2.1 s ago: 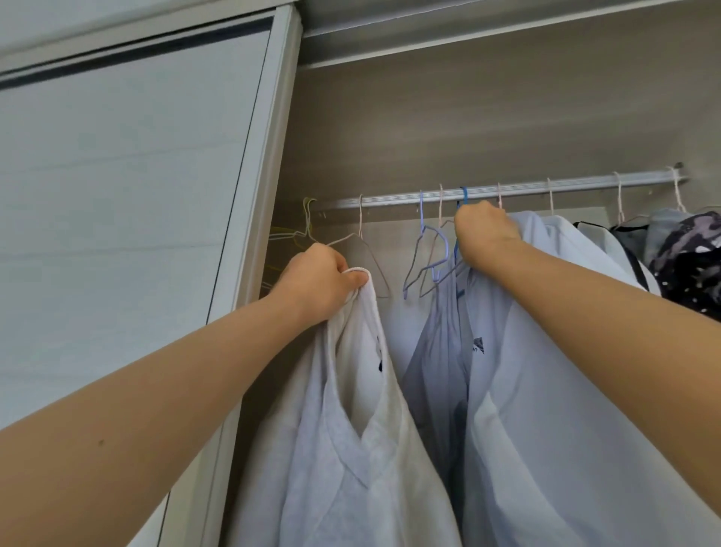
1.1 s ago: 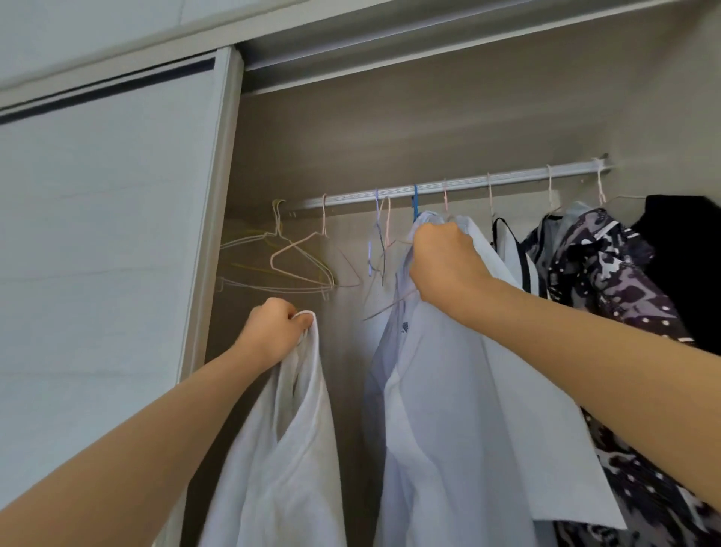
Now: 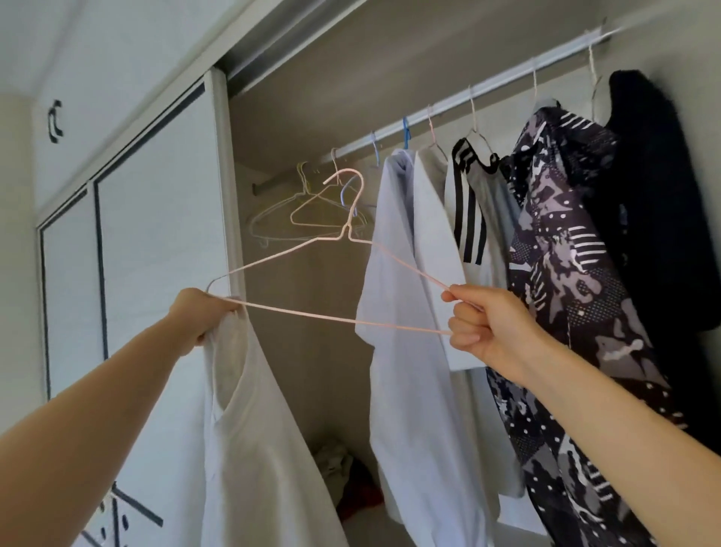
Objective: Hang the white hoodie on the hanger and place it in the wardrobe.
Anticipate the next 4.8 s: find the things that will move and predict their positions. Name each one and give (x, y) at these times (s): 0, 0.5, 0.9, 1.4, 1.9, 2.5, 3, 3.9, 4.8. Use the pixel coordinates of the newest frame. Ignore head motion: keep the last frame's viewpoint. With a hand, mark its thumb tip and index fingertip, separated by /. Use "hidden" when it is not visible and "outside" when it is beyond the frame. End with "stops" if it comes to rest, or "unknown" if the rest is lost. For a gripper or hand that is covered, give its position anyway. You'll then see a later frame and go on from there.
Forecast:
white short-sleeved sweatshirt with red lettering: (257, 457) (196, 461) (223, 441) (234, 398) (207, 384) (176, 383) (209, 389) (260, 387) (249, 376)
pink wire hanger: (341, 276) (310, 304) (274, 312) (267, 285) (235, 274) (223, 272) (221, 274) (267, 264) (242, 256)
left hand: (242, 308)/(230, 318) (210, 307)/(192, 321) (252, 285)/(239, 309) (247, 232)/(252, 260) (211, 216)/(212, 254) (178, 207)/(179, 250) (194, 217)/(174, 261) (205, 255)/(190, 295) (170, 247)/(148, 287)
right hand: (448, 292)/(448, 300) (421, 305)/(416, 313) (379, 295)/(370, 304) (366, 280)/(357, 298) (320, 280)/(299, 284) (286, 337)/(263, 352) (314, 349)/(308, 345) (331, 249)/(337, 268) (346, 265)/(343, 276)

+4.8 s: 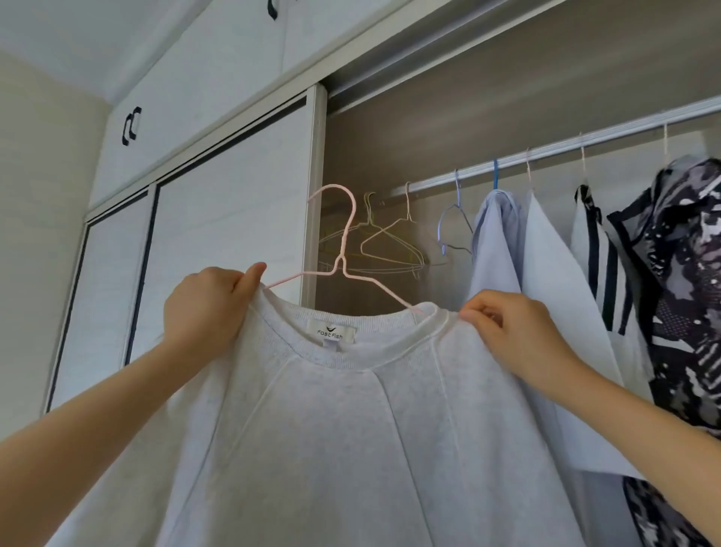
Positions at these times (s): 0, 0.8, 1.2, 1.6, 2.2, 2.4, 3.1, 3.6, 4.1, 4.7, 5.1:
white short-sleeved sweatshirt with red lettering: (332, 440) (359, 450) (436, 431) (513, 404) (532, 370) (534, 365) (493, 355) (444, 350) (444, 339) (443, 350) (441, 349)
pink wire hanger: (340, 282) (351, 273) (416, 257) (468, 239) (482, 201) (479, 192) (449, 193) (455, 180) (462, 198) (456, 208) (446, 210)
left hand: (257, 260)/(226, 303) (277, 273)/(245, 310) (349, 280)/(349, 298) (411, 267)/(414, 283) (463, 248)/(474, 264) (475, 249)/(487, 254) (466, 237)/(476, 239) (445, 279)/(438, 256) (430, 291)/(441, 285) (428, 300)/(437, 296) (424, 303)/(427, 310)
right hand: (460, 311)/(462, 324) (466, 297)/(458, 325) (550, 276)/(534, 293) (625, 263)/(575, 276) (558, 208)/(545, 216) (538, 190)/(529, 198) (484, 188)/(485, 187) (433, 202)/(437, 200) (447, 218)/(456, 212) (439, 241)/(447, 230) (454, 251)/(456, 239)

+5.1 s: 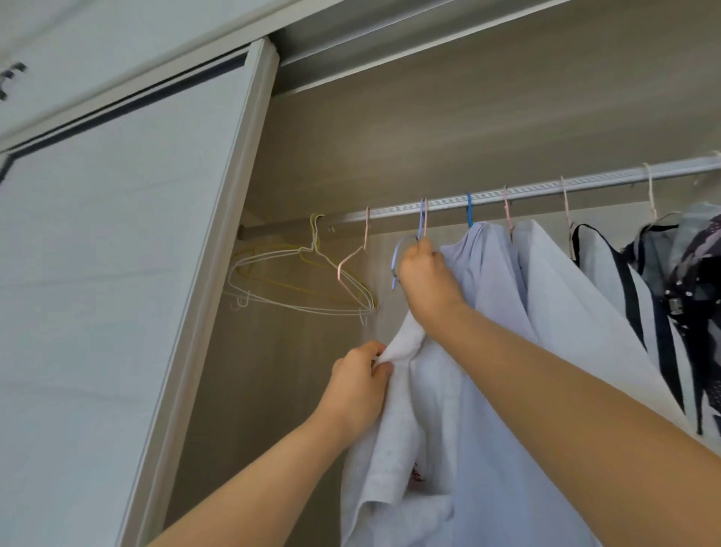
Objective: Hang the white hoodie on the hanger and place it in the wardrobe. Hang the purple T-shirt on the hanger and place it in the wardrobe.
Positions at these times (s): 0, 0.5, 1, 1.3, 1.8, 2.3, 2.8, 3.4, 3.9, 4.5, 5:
white short-sleeved sweatshirt with red lettering: (406, 434) (420, 484) (401, 519) (399, 545) outside outside (327, 538) (309, 545) outside hidden hidden
left hand: (385, 360)/(391, 371) (387, 401)/(390, 407) (326, 427)/(337, 420) (342, 422)/(355, 437) (379, 482)/(346, 413) (219, 390)/(225, 393) (204, 413)/(215, 423) (186, 446)/(187, 435) outside unknown
right hand: (425, 291)/(428, 275) (413, 319)/(418, 285) (398, 408)/(417, 353) (395, 381)/(388, 341) (278, 313)/(283, 263) (297, 426)/(312, 388) outside/(373, 518) outside outside unknown

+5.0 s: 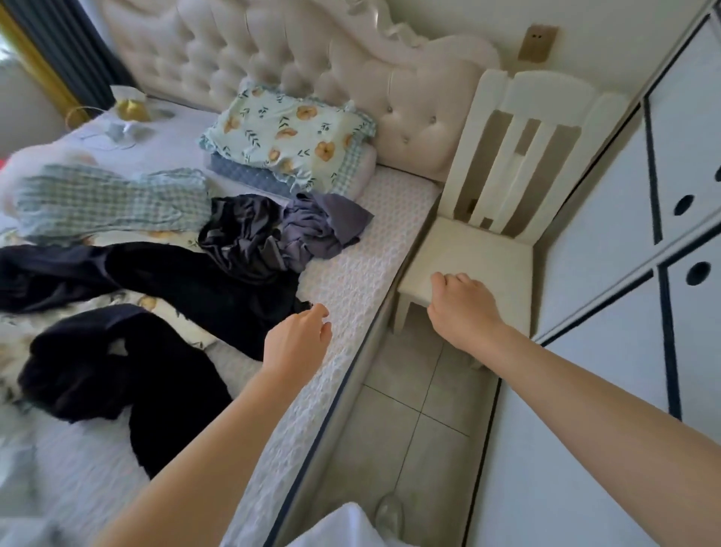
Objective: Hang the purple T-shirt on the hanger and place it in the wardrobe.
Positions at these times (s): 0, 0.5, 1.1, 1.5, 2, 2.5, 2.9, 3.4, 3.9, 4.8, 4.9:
purple T-shirt: (321, 227) (321, 227) (321, 227) (321, 227) (320, 225) (317, 205) (331, 200) (350, 213) (405, 178) (535, 245) (534, 261)
left hand: (324, 315)/(323, 309) (293, 286)/(293, 289) (297, 249)/(295, 254) (311, 251)/(310, 242) (306, 265)/(306, 261) (306, 221)/(310, 221) (293, 179)/(299, 175) (295, 161)/(302, 157) (382, 165)/(401, 150) (546, 157)/(508, 151) (547, 169)/(500, 151)
right hand: (437, 293)/(438, 284) (389, 250)/(389, 251) (361, 237)/(360, 236) (340, 224)/(344, 219) (338, 230)/(343, 231) (350, 205)/(354, 208) (358, 169)/(361, 175) (394, 164)/(399, 155) (435, 107)/(430, 88) outside/(716, 116) outside

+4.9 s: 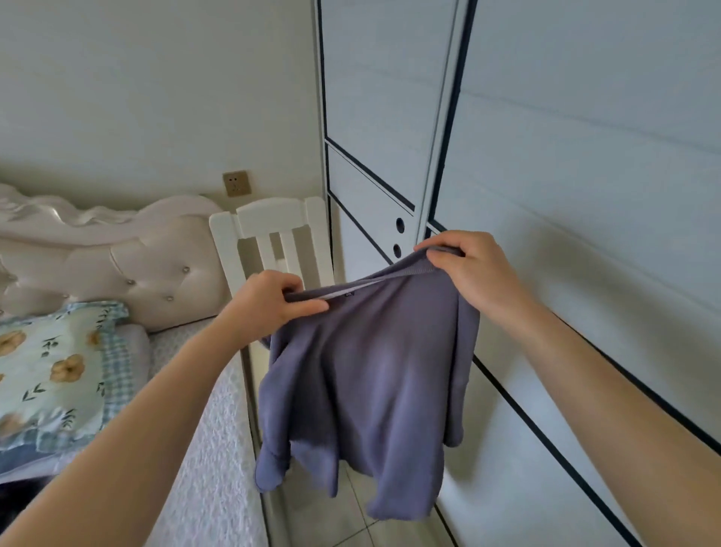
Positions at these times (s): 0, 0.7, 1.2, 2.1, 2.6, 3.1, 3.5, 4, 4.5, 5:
purple T-shirt: (372, 383) (414, 421) (538, 417) outside hidden hidden hidden hidden hidden hidden
left hand: (325, 303)/(283, 309) (446, 291)/(440, 305) (591, 304)/(593, 311) outside unknown
right hand: (429, 250)/(411, 246) (496, 247)/(475, 249) (611, 339)/(613, 325) outside unknown

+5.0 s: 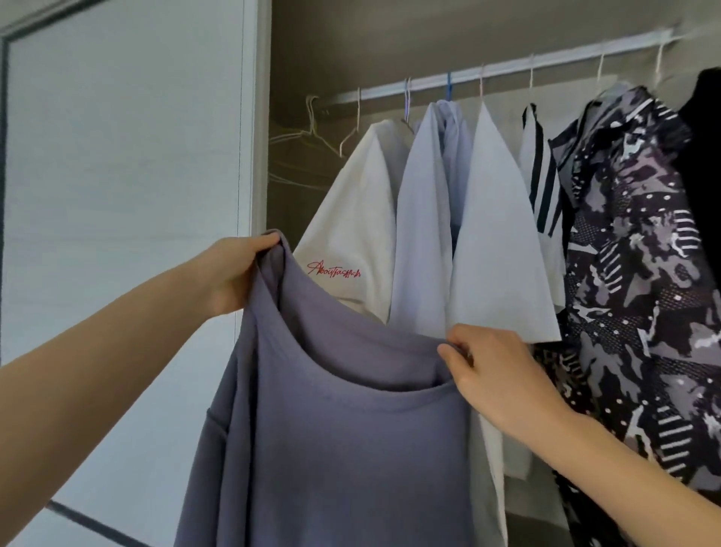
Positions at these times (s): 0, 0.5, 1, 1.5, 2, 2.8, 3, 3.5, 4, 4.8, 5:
purple T-shirt: (338, 434) (277, 321) (287, 285) (305, 268) (300, 267) (304, 248) (305, 244) (300, 262) (293, 339) (281, 333) (264, 352)
light blue hanger: (406, 107) (406, 107) (406, 107) (395, 141) (394, 141) (391, 123) (386, 105) (372, 128) (419, 144) (434, 110) (425, 114)
left hand: (280, 236)/(289, 253) (306, 156)/(298, 182) (316, 146)/(303, 152) (317, 131)/(305, 132) (318, 132)/(305, 134) (318, 142)/(304, 147) (317, 143)/(303, 150) (317, 140)/(302, 149) (309, 170)/(304, 189) (314, 153)/(308, 178) (308, 170)/(293, 191)
right hand: (441, 343)/(455, 366) (378, 219)/(360, 217) (358, 178)/(356, 177) (402, 142)/(405, 133) (402, 128)/(405, 115) (386, 132)/(388, 130) (378, 124)/(385, 117) (372, 149)/(384, 134) (457, 145)/(445, 162) (477, 115)/(465, 123) (486, 127)/(476, 142)

